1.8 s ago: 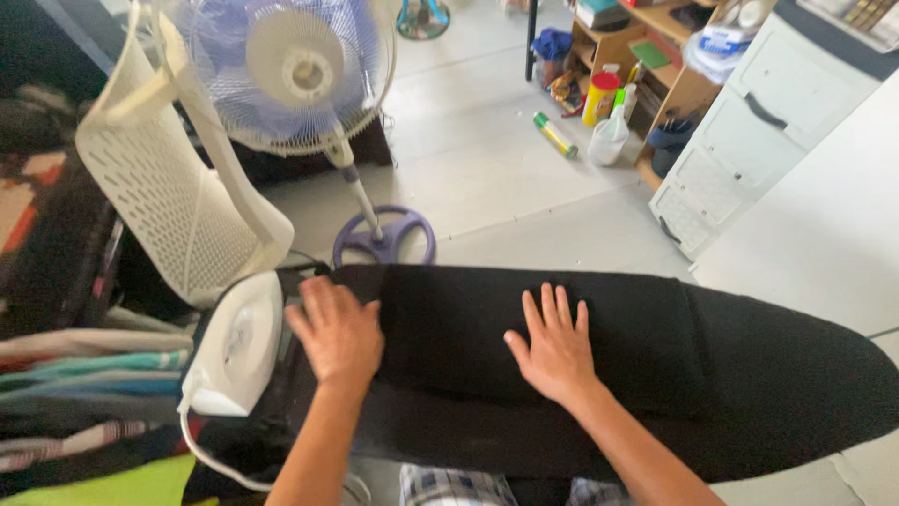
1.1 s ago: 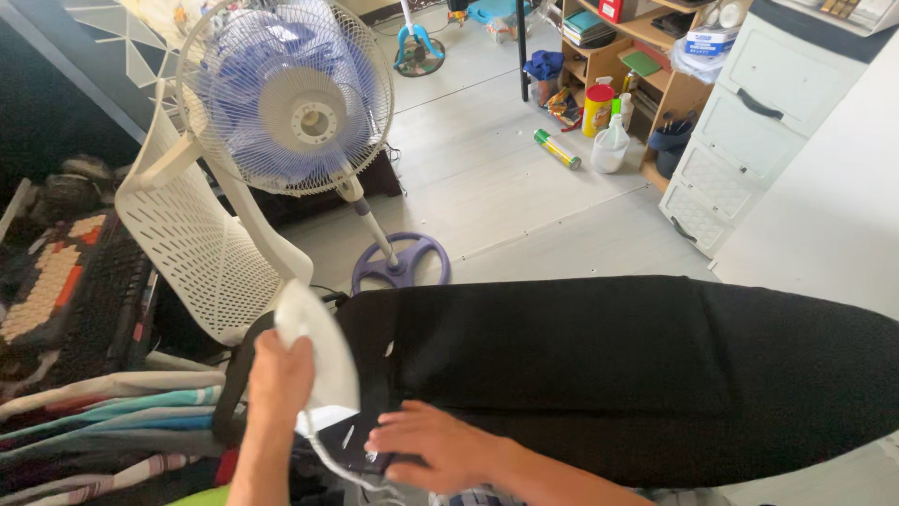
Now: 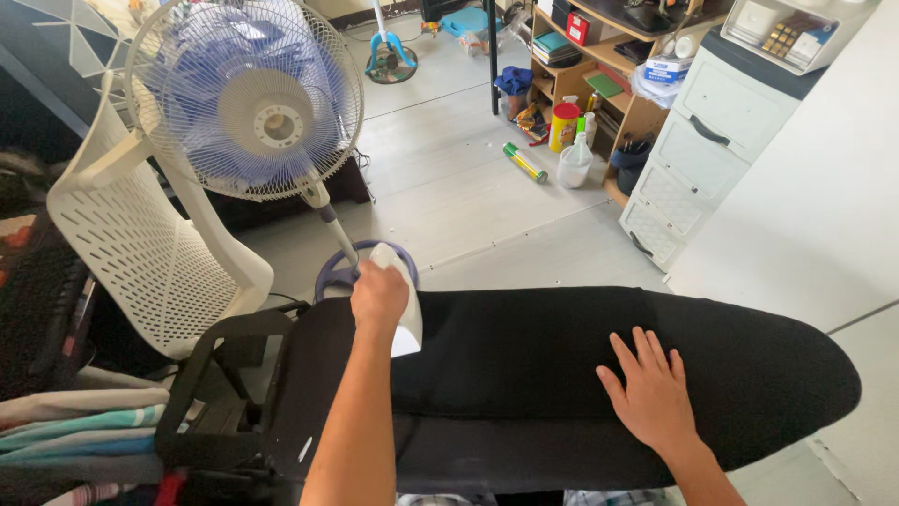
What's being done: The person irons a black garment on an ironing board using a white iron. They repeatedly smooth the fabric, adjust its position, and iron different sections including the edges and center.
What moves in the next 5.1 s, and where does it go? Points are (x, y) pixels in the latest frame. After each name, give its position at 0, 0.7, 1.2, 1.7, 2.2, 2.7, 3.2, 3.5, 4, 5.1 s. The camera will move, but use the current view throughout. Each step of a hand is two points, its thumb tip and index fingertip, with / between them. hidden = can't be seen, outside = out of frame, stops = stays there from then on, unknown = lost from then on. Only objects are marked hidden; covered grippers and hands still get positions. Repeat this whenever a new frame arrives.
white clothes iron: (395, 299) (439, 416) (438, 307) (462, 409) (478, 354) (491, 310) (541, 405) (556, 331) (585, 364) (635, 384)
left hand: (391, 270)/(372, 275) (440, 403)/(408, 390) (438, 272)/(418, 279) (464, 388)/(437, 381) (482, 325)/(459, 331) (495, 273)/(474, 279) (553, 390)/(525, 384) (565, 301)/(543, 306) (599, 334)/(564, 318) (665, 363)/(641, 362)
right hand: (601, 370)/(617, 336) (601, 383)/(611, 340) (596, 379)/(610, 339) (595, 383)/(609, 341) (597, 381)/(610, 340) (599, 380)/(613, 337) (600, 381)/(615, 339) (601, 382)/(617, 340) (631, 373)/(636, 337) (673, 367)/(682, 332)

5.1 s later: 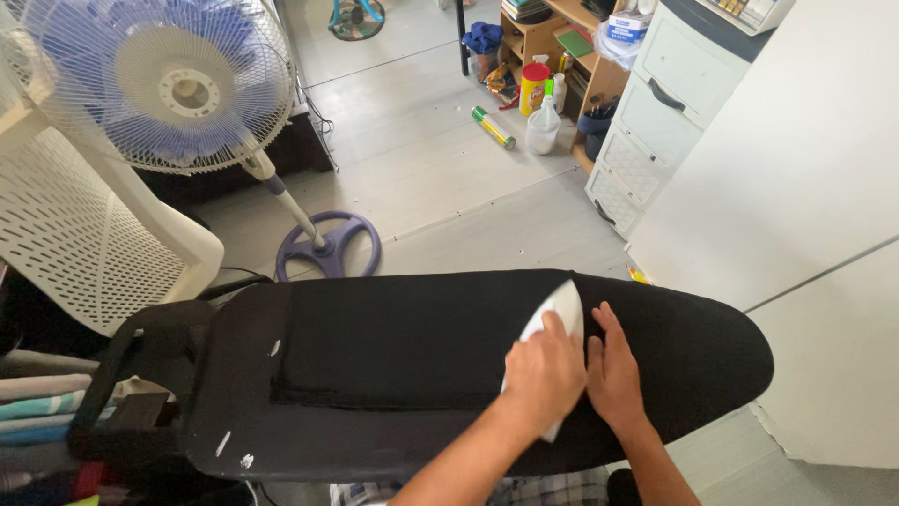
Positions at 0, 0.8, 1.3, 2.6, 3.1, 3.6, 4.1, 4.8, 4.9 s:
white clothes iron: (551, 357) (421, 350) (297, 385) (348, 368) (379, 364) (397, 295) (445, 422) (466, 328) (478, 354)
left hand: (579, 336)/(558, 335) (434, 329)/(411, 318) (304, 358)/(280, 353) (355, 343)/(328, 334) (385, 336)/(362, 335) (398, 258)/(380, 264) (457, 400)/(435, 401) (481, 296)/(456, 296) (493, 328)/(466, 322)
right hand: (595, 340)/(607, 305) (560, 346)/(551, 313) (503, 343)/(511, 312) (454, 342)/(465, 304) (526, 343)/(544, 307) (526, 344)/(543, 308) (529, 351)/(547, 315) (543, 348)/(554, 314) (547, 346)/(557, 312)

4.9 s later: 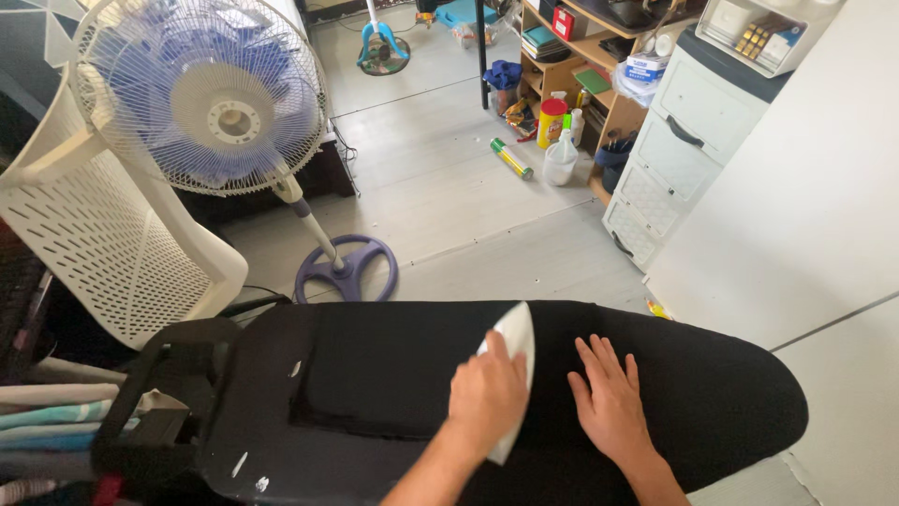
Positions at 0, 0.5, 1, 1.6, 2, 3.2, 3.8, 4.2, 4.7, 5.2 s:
white clothes iron: (506, 379) (542, 340) (533, 380) (491, 441) (355, 443) (308, 388) (455, 433) (534, 427) (564, 435) (555, 346)
left hand: (522, 354)/(495, 348) (572, 317)/(551, 315) (564, 378)/(544, 371) (513, 442)/(502, 426) (364, 427)/(346, 417) (314, 376)/(312, 353) (472, 437)/(466, 408) (563, 437)/(547, 412) (594, 423)/(567, 417) (587, 326)/(561, 317)
right hand: (573, 375)/(583, 342) (578, 373)/(598, 337) (629, 363)/(630, 332) (566, 346)/(589, 311) (463, 381)/(481, 338) (480, 397)/(492, 349) (626, 405)/(638, 375) (626, 415)/(638, 377) (620, 421)/(639, 374) (610, 422)/(642, 369)

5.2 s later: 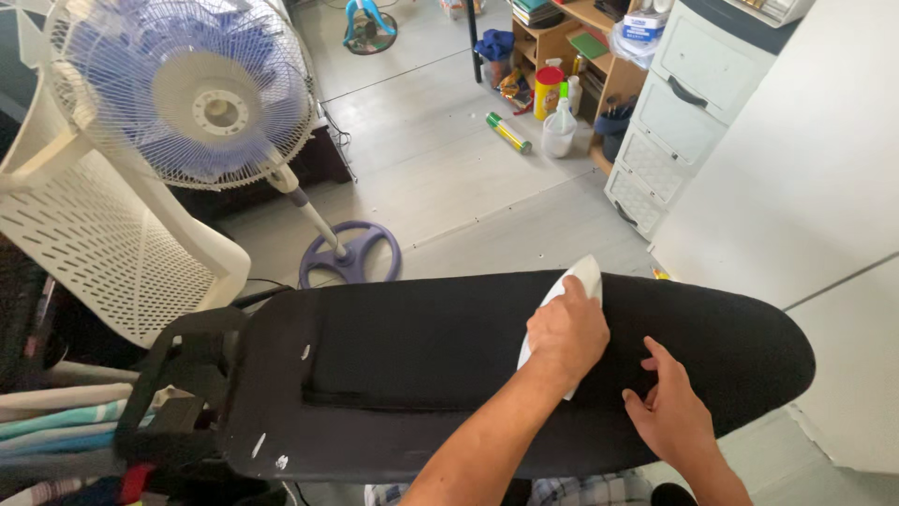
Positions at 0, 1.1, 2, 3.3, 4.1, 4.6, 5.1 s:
white clothes iron: (563, 323) (328, 436) (362, 388) (336, 347) (337, 318) (461, 397) (562, 317)
left hand: (595, 300)/(568, 293) (336, 408)/(310, 401) (375, 381)/(375, 355) (340, 312)/(321, 316) (345, 287)/(333, 286) (471, 391)/(463, 359) (580, 289)/(555, 276)
right hand: (623, 395)/(653, 340) (465, 364)/(485, 317) (551, 401)/(554, 358) (615, 390)/(610, 358) (612, 381)/(618, 347) (618, 388)/(621, 352) (621, 388)/(625, 353)

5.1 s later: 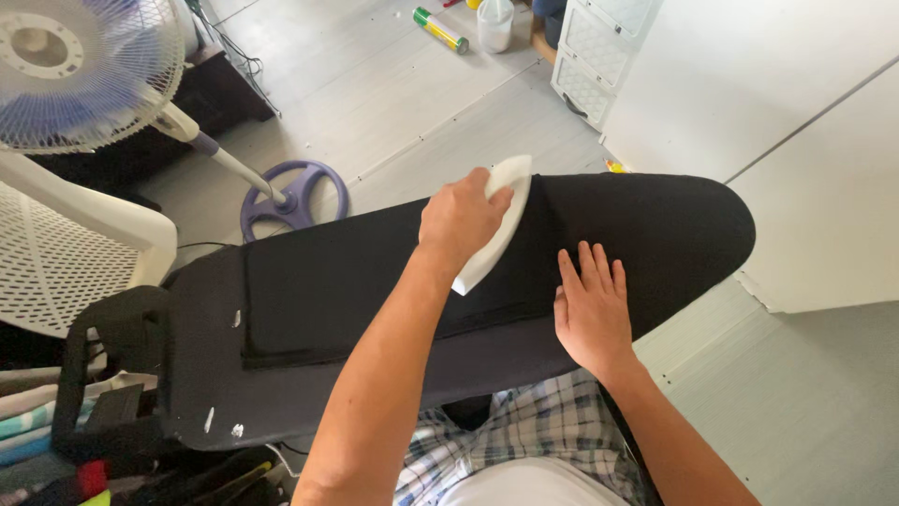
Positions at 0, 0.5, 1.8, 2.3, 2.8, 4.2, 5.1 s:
white clothes iron: (490, 225) (494, 302) (108, 363) (97, 378) stops
black garment: (398, 278) (398, 278) (398, 278) (398, 278) (397, 269) (429, 298) (447, 302)
left hand: (508, 193)/(484, 184) (518, 298)/(511, 271) (90, 342)/(71, 344) (197, 321)/(167, 317) (260, 299)/(266, 291) (247, 386)/(244, 392) (259, 229)/(245, 238)
right hand: (562, 287)/(565, 252) (583, 283)/(595, 239) (338, 329)/(336, 292) (545, 265)/(574, 231) (527, 240)/(546, 240) (589, 299)/(606, 295) (529, 166)/(542, 169)

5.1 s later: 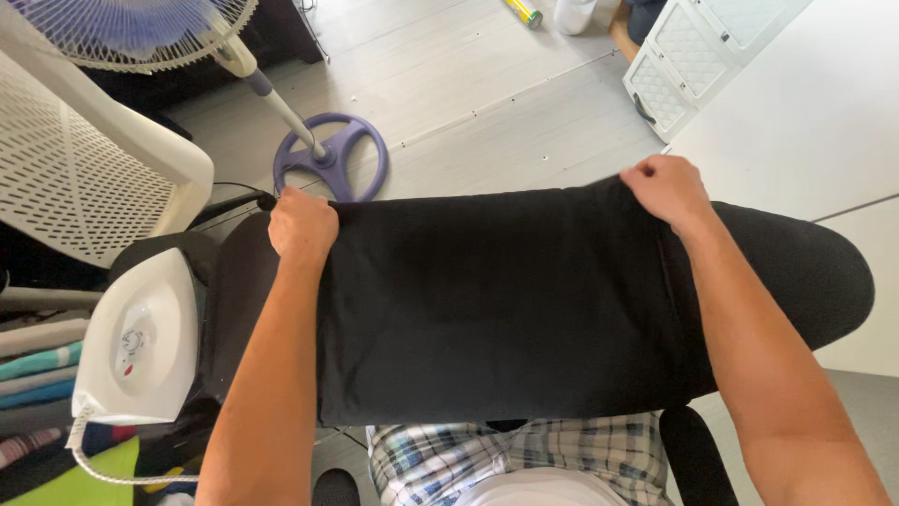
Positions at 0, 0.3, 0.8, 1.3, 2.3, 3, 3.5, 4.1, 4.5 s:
white clothes iron: (136, 342) (136, 342) (136, 342) (136, 342) (159, 328) (317, 365) (305, 221) (368, 401) (369, 361)
black garment: (506, 306) (501, 303) (486, 308) (497, 309) (471, 328) stops
left hand: (319, 199)/(301, 206) (315, 195)/(291, 202) (302, 342)/(279, 335) (304, 368)/(301, 354) (163, 307)/(117, 299) (318, 332)/(284, 307) (295, 175)/(271, 177) (368, 377)/(333, 348) (370, 326)/(336, 311)
right hand: (628, 173)/(639, 178) (631, 172)/(652, 160) (664, 334)/(685, 340) (698, 360)/(714, 345) (355, 453)/(334, 410) (585, 295)/(607, 262) (579, 293)/(601, 257) (594, 276)/(609, 236) (592, 286)/(606, 244)

